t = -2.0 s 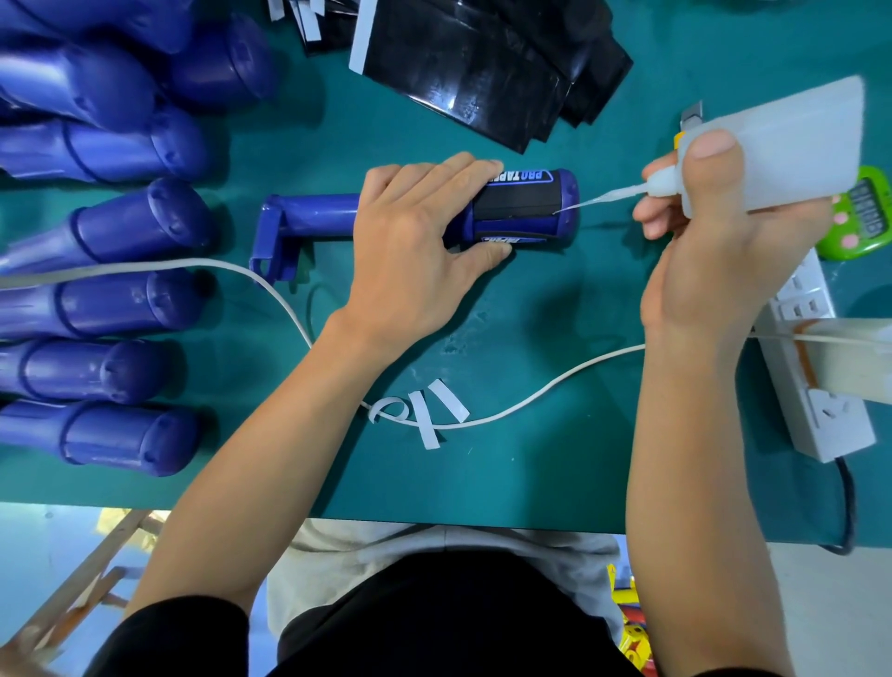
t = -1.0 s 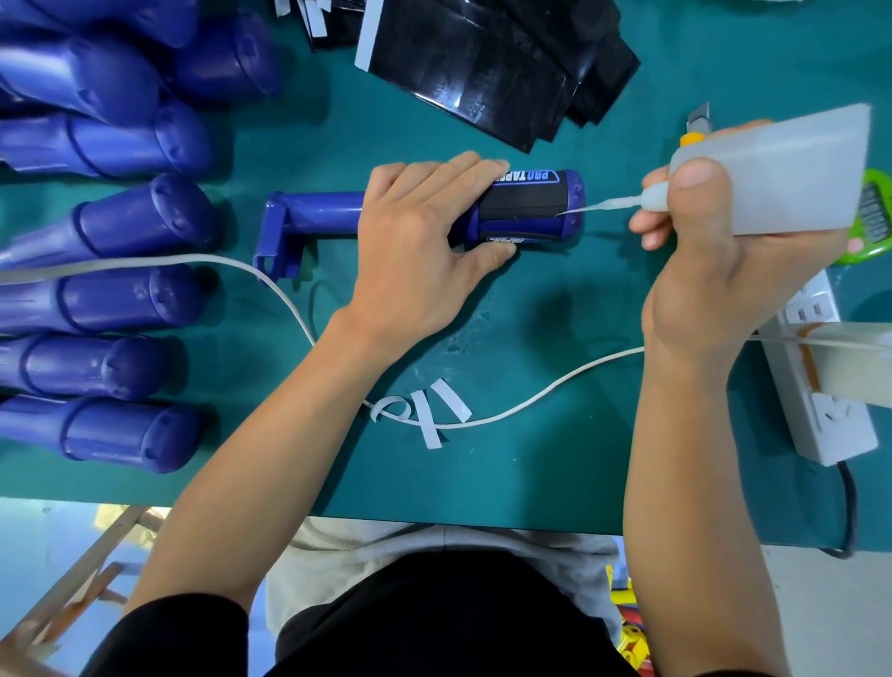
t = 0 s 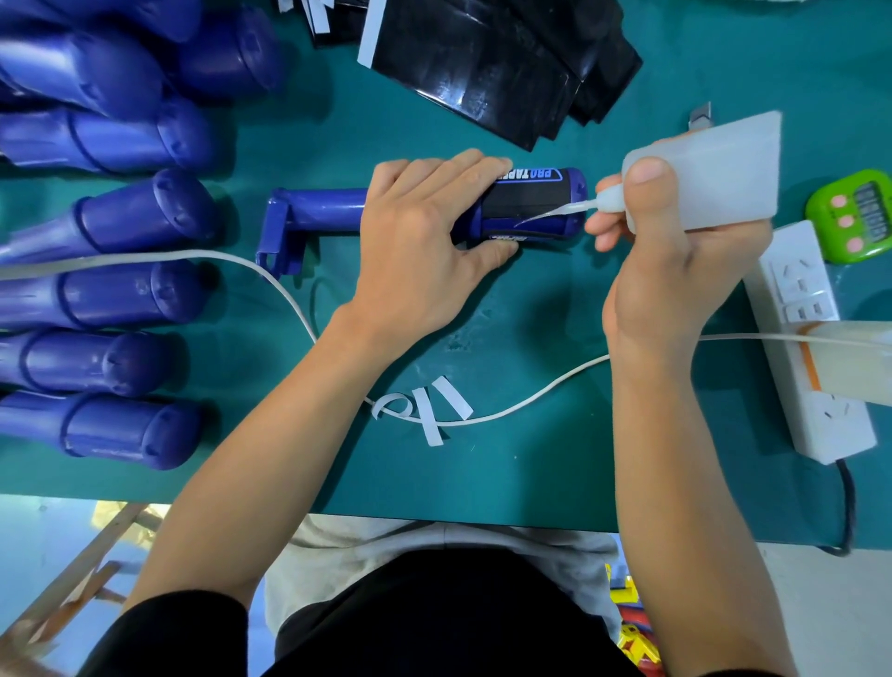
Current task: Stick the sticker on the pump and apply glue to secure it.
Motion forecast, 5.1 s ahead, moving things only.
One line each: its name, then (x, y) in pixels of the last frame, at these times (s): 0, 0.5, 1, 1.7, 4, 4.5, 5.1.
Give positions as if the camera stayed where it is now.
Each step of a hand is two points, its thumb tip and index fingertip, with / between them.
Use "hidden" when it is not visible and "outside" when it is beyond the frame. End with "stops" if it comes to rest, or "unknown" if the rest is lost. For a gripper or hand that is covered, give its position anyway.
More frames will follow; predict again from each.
white glue bottle with nozzle: (701, 177) (709, 179) (674, 186) (657, 194) hidden hidden (721, 48)
right hand: (641, 156)/(622, 178) (650, 154)/(629, 165) (617, 163)/(606, 185) (601, 159)/(590, 177) unknown

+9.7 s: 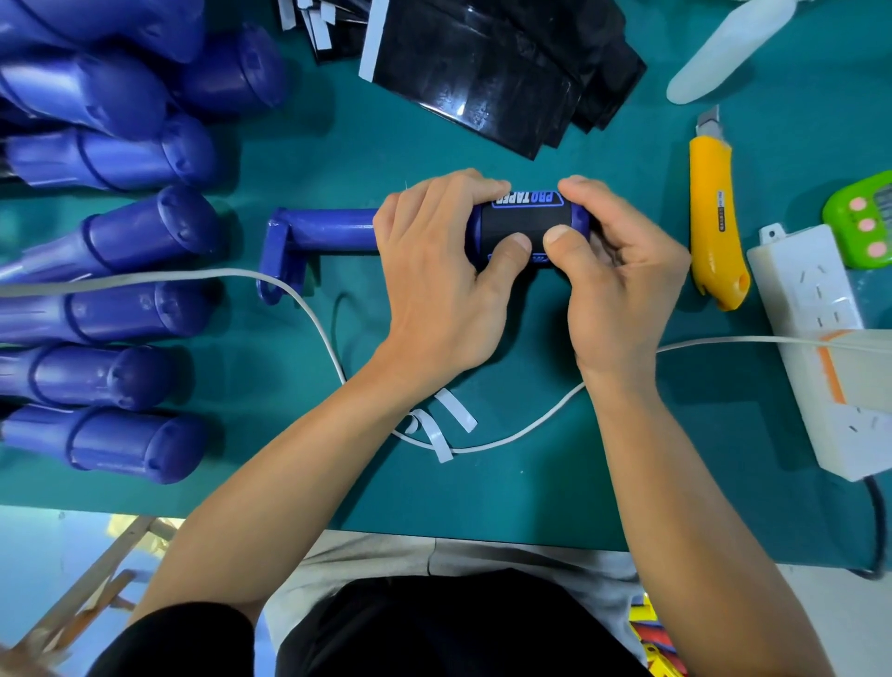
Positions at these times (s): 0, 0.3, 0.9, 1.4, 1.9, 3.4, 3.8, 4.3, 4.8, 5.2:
left hand: (517, 240)/(501, 196) (517, 233)/(498, 192) (491, 245)/(495, 186) (488, 246)/(493, 188) (484, 229)/(497, 190) (454, 215)/(471, 175) (449, 223)/(467, 170) (476, 220)/(489, 183) (487, 211)/(486, 167) (470, 208)/(485, 173)
right hand: (557, 238)/(567, 183) (551, 235)/(563, 187) (552, 241)/(564, 192) (546, 238)/(565, 191) (520, 238)/(557, 193) (585, 213)/(569, 182) (516, 221)/(549, 193) (567, 220)/(559, 188) (526, 216)/(554, 182) (585, 212)/(568, 179)

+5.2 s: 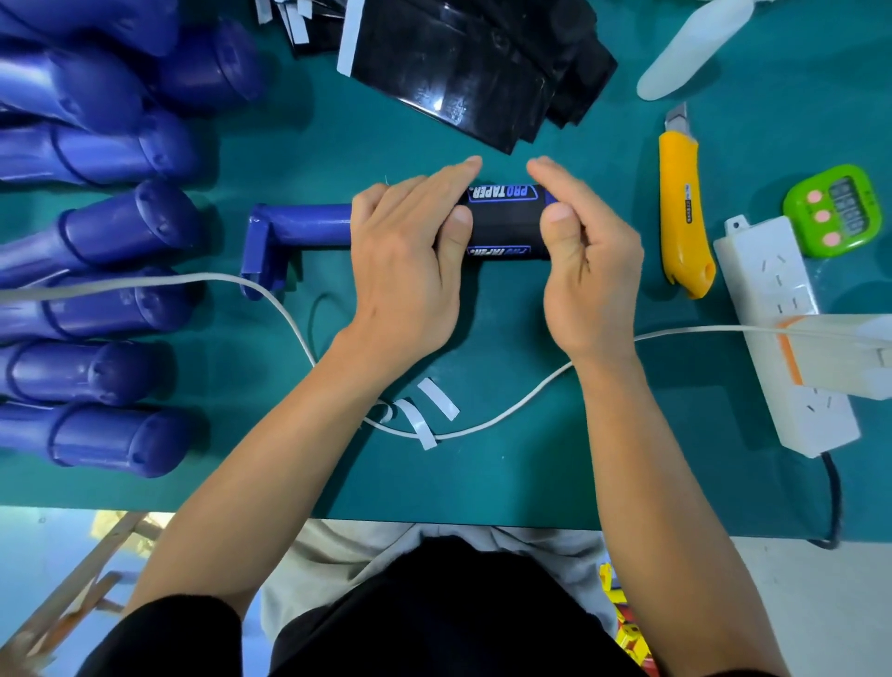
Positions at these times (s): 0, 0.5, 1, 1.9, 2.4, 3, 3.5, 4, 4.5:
blue pump with black ProTaper sticker: (404, 226) (501, 201) (547, 306) (532, 234) (523, 221) stops
left hand: (449, 203)/(463, 168) (519, 266)/(512, 193) (486, 260)/(476, 201) (416, 221)/(379, 151) (441, 235)/(376, 176) (428, 214)/(384, 181) (395, 180)/(390, 182) (426, 224)/(398, 177) (423, 222)/(395, 186)
right hand: (559, 206)/(543, 174) (587, 190)/(635, 99) (522, 248)/(497, 204) (488, 248)/(463, 158) (477, 241)/(478, 197) (477, 239)/(484, 186) (474, 236)/(484, 184) (489, 211)/(493, 185) (493, 215)/(498, 166)

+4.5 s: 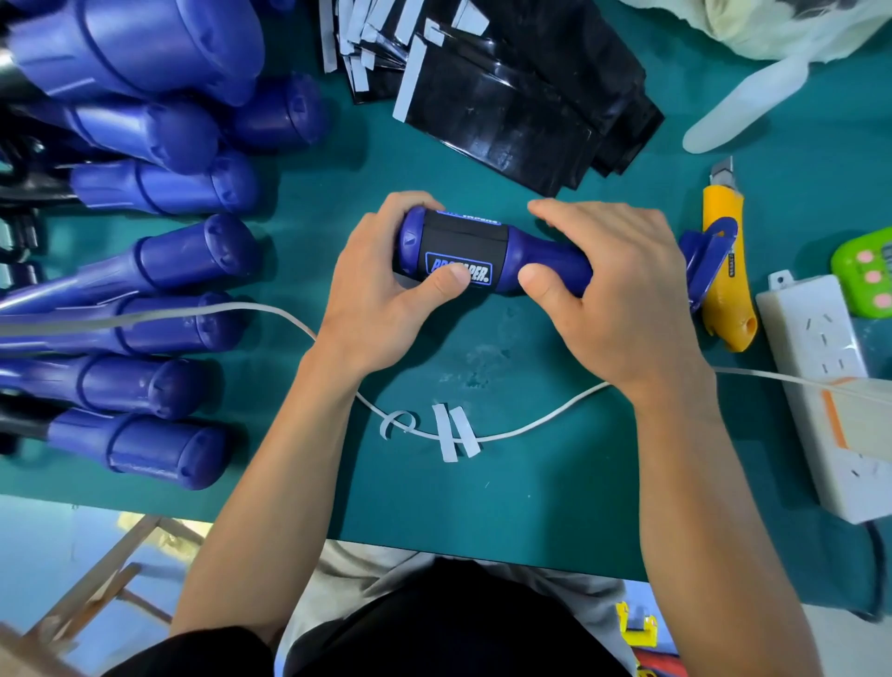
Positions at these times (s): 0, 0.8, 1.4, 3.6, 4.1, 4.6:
blue pump with black ProTaper sticker: (557, 265) (563, 271) (565, 277) (567, 281) hidden hidden
left hand: (467, 265)/(441, 227) (465, 298)/(450, 227) (478, 295)/(465, 241) (466, 306)/(461, 250) unknown
right hand: (535, 261)/(542, 213) (502, 292)/(510, 237) (502, 303)/(513, 256) (703, 209)/(740, 191) unknown

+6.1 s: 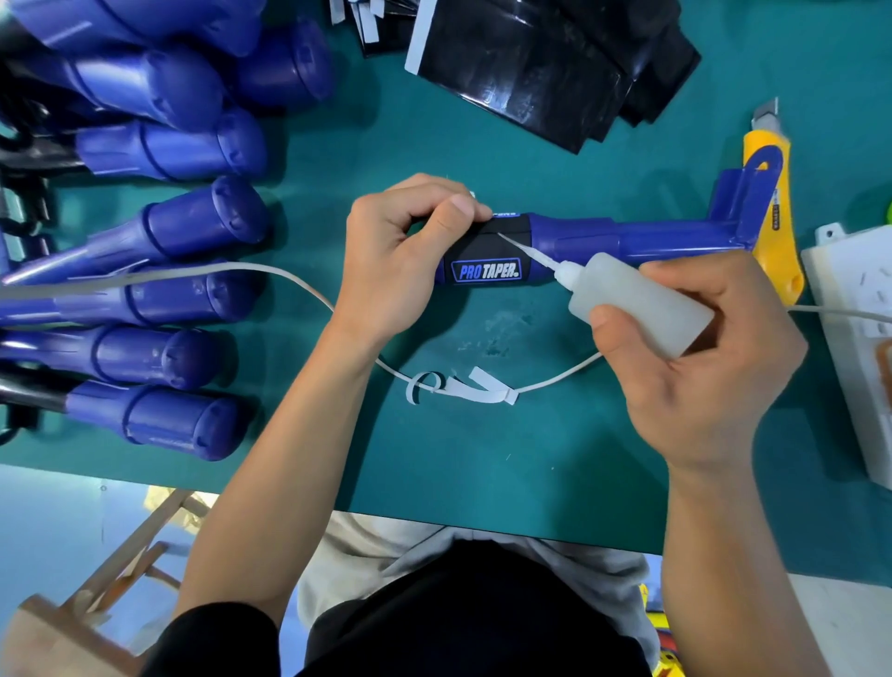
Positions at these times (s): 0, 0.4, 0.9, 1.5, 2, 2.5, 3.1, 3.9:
white glue bottle with nozzle: (638, 307) (640, 306) (660, 308) (752, 203) (633, 132) stops
left hand: (459, 202)/(484, 217) (464, 212)/(484, 217) (461, 214)/(484, 215) (472, 219)/(491, 181) (462, 232)/(490, 184) (462, 283)/(471, 209) (453, 280)/(481, 221) (472, 300)/(475, 214)
right hand: (607, 306)/(645, 288) (609, 308)/(649, 287) (632, 302)/(670, 280) (699, 215)/(736, 162) (668, 144)/(704, 89) (513, 280)/(514, 202) (519, 285)/(521, 224) (530, 281)/(527, 246)

